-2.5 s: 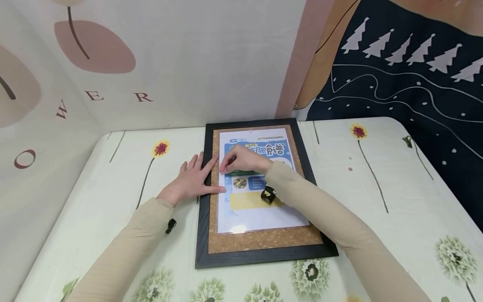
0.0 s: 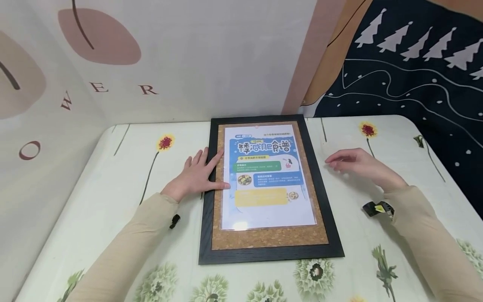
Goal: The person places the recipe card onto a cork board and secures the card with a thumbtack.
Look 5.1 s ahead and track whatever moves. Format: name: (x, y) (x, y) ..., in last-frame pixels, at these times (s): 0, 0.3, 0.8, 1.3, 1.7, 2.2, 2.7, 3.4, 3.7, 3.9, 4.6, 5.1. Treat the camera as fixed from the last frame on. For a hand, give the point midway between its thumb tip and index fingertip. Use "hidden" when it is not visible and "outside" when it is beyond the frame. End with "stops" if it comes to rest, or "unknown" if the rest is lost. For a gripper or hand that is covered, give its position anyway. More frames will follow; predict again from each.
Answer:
pink thumbtack: (359, 168) (359, 168) (359, 168) (359, 169) (357, 168) (349, 166) (344, 156) (326, 158) (316, 160) (310, 163) (291, 184) (278, 200)
right hand: (323, 163) (339, 159) (354, 162) (352, 167) (350, 166) (344, 163) (338, 156) (321, 158) (311, 163) (304, 166) (283, 188) (270, 200)

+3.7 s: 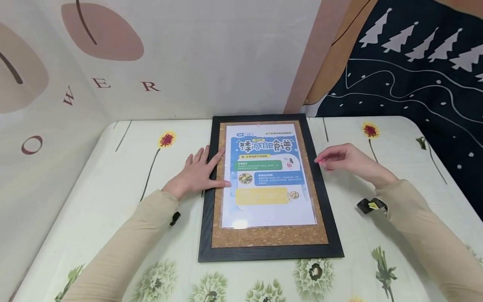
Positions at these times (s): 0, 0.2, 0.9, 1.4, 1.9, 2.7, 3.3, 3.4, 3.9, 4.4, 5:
pink thumbtack: (317, 160) (311, 163) (292, 183) (278, 199) (271, 212) (266, 218) stops
right hand: (313, 163) (306, 166) (284, 187) (270, 200) (264, 215) stops

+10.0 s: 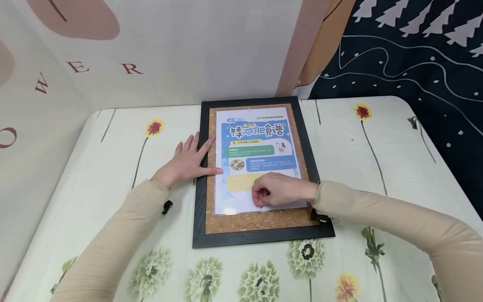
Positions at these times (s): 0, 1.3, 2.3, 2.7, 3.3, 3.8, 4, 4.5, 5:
right hand: (252, 204) (254, 205) (254, 206) (251, 204) (266, 177) (286, 162) (292, 157) (314, 152) (340, 148)

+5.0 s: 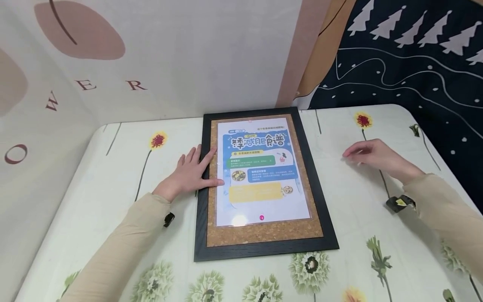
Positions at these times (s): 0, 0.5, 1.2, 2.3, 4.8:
yellow thumbtack: (353, 149) (353, 149) (351, 148) (321, 149) (290, 161)
right hand: (341, 156) (353, 146) (347, 146) (318, 148) (289, 162)

